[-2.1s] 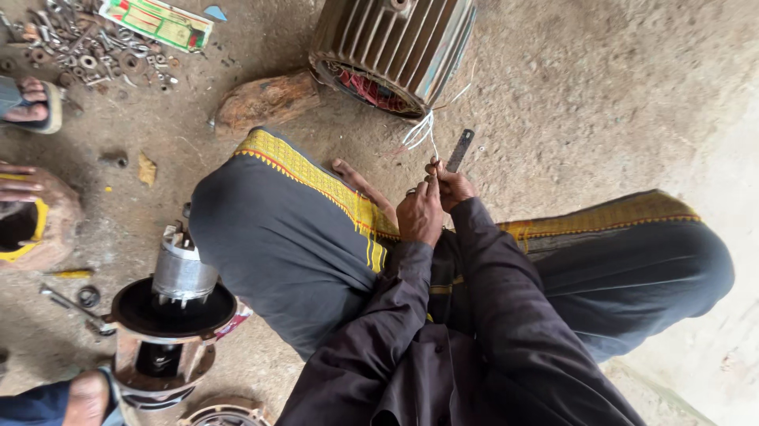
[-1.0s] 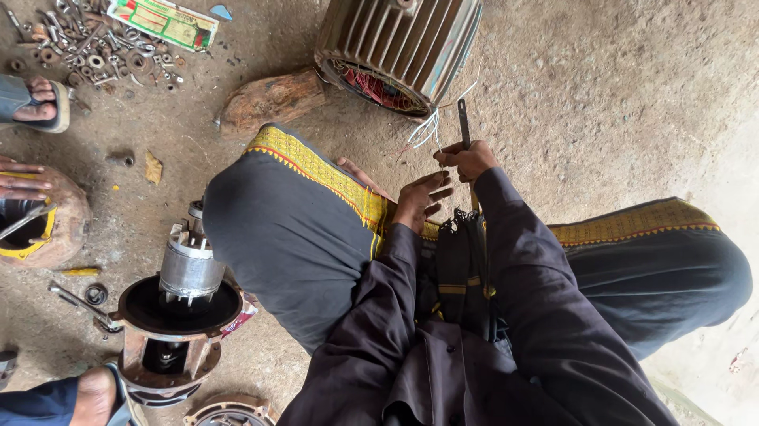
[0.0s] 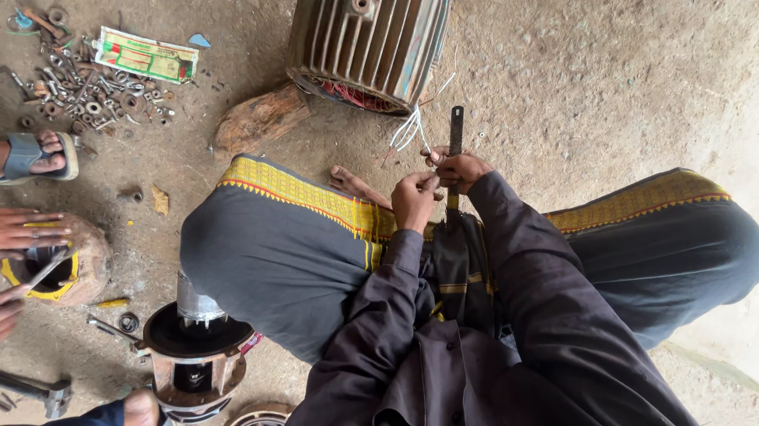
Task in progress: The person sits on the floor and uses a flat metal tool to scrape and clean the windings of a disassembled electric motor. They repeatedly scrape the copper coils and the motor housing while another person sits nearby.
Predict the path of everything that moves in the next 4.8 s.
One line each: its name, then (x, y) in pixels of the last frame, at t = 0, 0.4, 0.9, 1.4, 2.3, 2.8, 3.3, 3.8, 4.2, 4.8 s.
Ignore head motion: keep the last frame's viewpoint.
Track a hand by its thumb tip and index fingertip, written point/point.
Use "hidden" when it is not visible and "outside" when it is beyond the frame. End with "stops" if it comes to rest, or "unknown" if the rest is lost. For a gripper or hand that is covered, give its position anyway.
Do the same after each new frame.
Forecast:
hacksaw blade: (454, 175) (488, 137) (467, 160) (465, 167) (480, 150) (478, 158) (492, 132) (486, 117) (486, 132) (488, 127)
left hand: (435, 178)/(433, 176) (429, 174)/(428, 175) (432, 174)/(423, 176) (433, 172)/(423, 167) (419, 174)/(416, 171) (427, 175)/(430, 172) (434, 174)/(439, 173) stops
right hand: (432, 158)/(427, 156) (475, 121)/(468, 129) (435, 161)/(439, 155) (444, 163)/(440, 161) (479, 129)/(463, 139) (460, 151)/(457, 147) (437, 156)/(426, 158) (431, 153)/(427, 154) (434, 157)/(427, 156) (433, 149)/(427, 152)

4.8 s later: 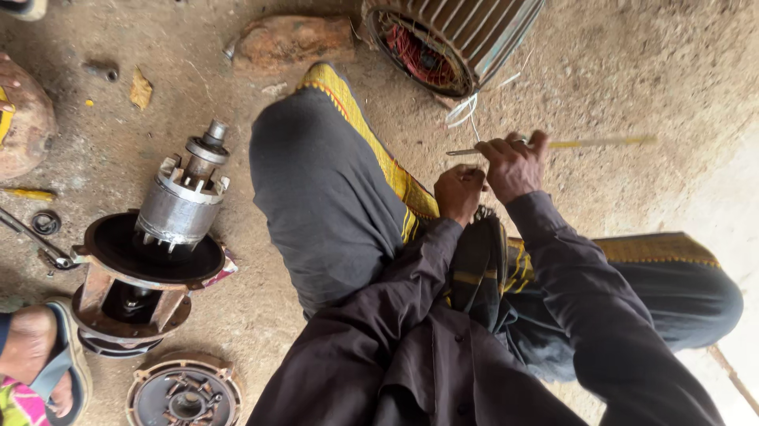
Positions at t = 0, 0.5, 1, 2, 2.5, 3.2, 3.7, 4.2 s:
hacksaw blade: (551, 144) (553, 147) (551, 147) (531, 144) (546, 109) (555, 121) (513, 149) (514, 155)
right hand: (488, 148)/(480, 149) (488, 152)/(481, 153) (490, 154)/(478, 154) (502, 169)/(489, 167) (485, 148)/(481, 144) (492, 145)/(480, 155) (493, 140)/(491, 136) (492, 141)/(488, 143)

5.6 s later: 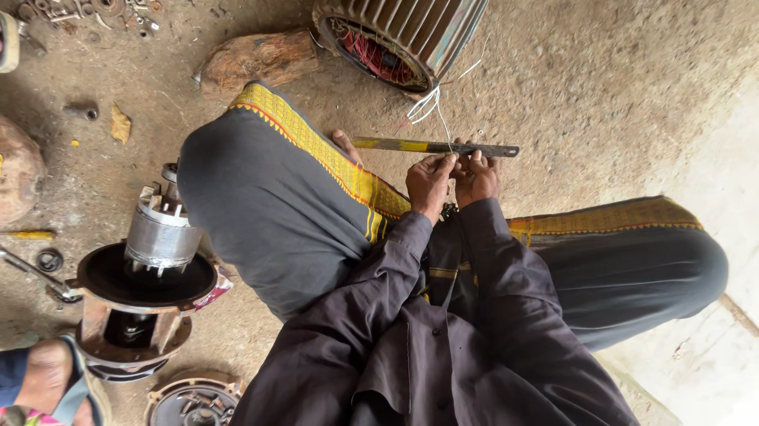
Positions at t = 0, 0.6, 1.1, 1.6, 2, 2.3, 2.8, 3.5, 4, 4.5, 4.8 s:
hacksaw blade: (435, 147) (439, 146) (453, 155) (454, 150) (465, 147) (468, 143) (470, 135) (542, 130) (548, 135) (509, 156) (490, 175)
left hand: (453, 156)/(455, 154) (454, 159)/(456, 159) (454, 157)/(457, 155) (452, 154)/(454, 153) (452, 158)/(454, 156) (453, 159)/(455, 157) (458, 158)/(458, 157) (458, 163)/(455, 163) (458, 162)/(459, 168) (454, 140)/(457, 136) (460, 143)/(458, 144)
right hand: (480, 153)/(487, 143) (482, 157)/(483, 147) (484, 151)/(490, 142) (489, 145)/(492, 139) (498, 141)/(489, 138) (475, 137)/(466, 137) (468, 133)/(461, 131) (470, 144)/(457, 144) (471, 152)/(458, 150) (471, 165)/(492, 146) (471, 164)/(478, 154)

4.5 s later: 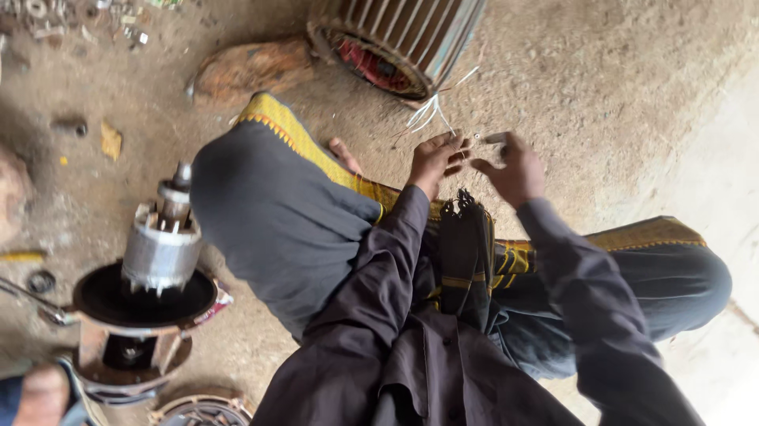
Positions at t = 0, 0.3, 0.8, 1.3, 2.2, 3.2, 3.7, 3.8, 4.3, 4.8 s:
hacksaw blade: (510, 151) (492, 171) (482, 183) (474, 190) (510, 184) (499, 134) (482, 131) (488, 121) (495, 127) (510, 129)
white motor lead wires: (438, 114) (434, 124) (437, 135) (435, 135) (461, 144) (451, 137) (451, 142) (454, 142) (453, 143) (463, 129)
left hand: (453, 140)/(456, 136) (460, 143)/(457, 144) (463, 147)/(460, 148) (457, 146)/(451, 147) (471, 126)/(466, 107) (454, 120)/(447, 112) (454, 123)/(454, 113) (457, 125)/(454, 113) stops
right hand: (473, 163)/(492, 143) (472, 162)/(479, 151) (471, 169)/(482, 166) (464, 173)/(465, 162) (503, 156)/(504, 149) (484, 131)/(476, 127) (468, 119)/(462, 112) (472, 103)/(466, 94) (479, 103)/(468, 98) (490, 109)/(474, 107)

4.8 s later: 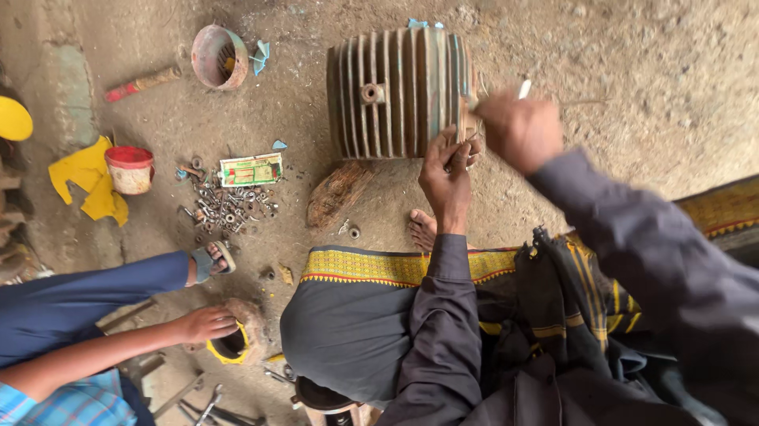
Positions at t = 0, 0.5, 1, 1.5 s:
hacksaw blade: (528, 104) (536, 114) (563, 76) outside
white motor lead wires: (473, 140) (478, 126) (481, 116) (469, 101)
left hand: (465, 146)/(457, 133) (469, 148)/(466, 140) (468, 150)/(467, 138) (505, 128)/(496, 124)
right hand: (488, 104)/(474, 111) (483, 108)/(465, 110) (522, 65)/(513, 68) outside

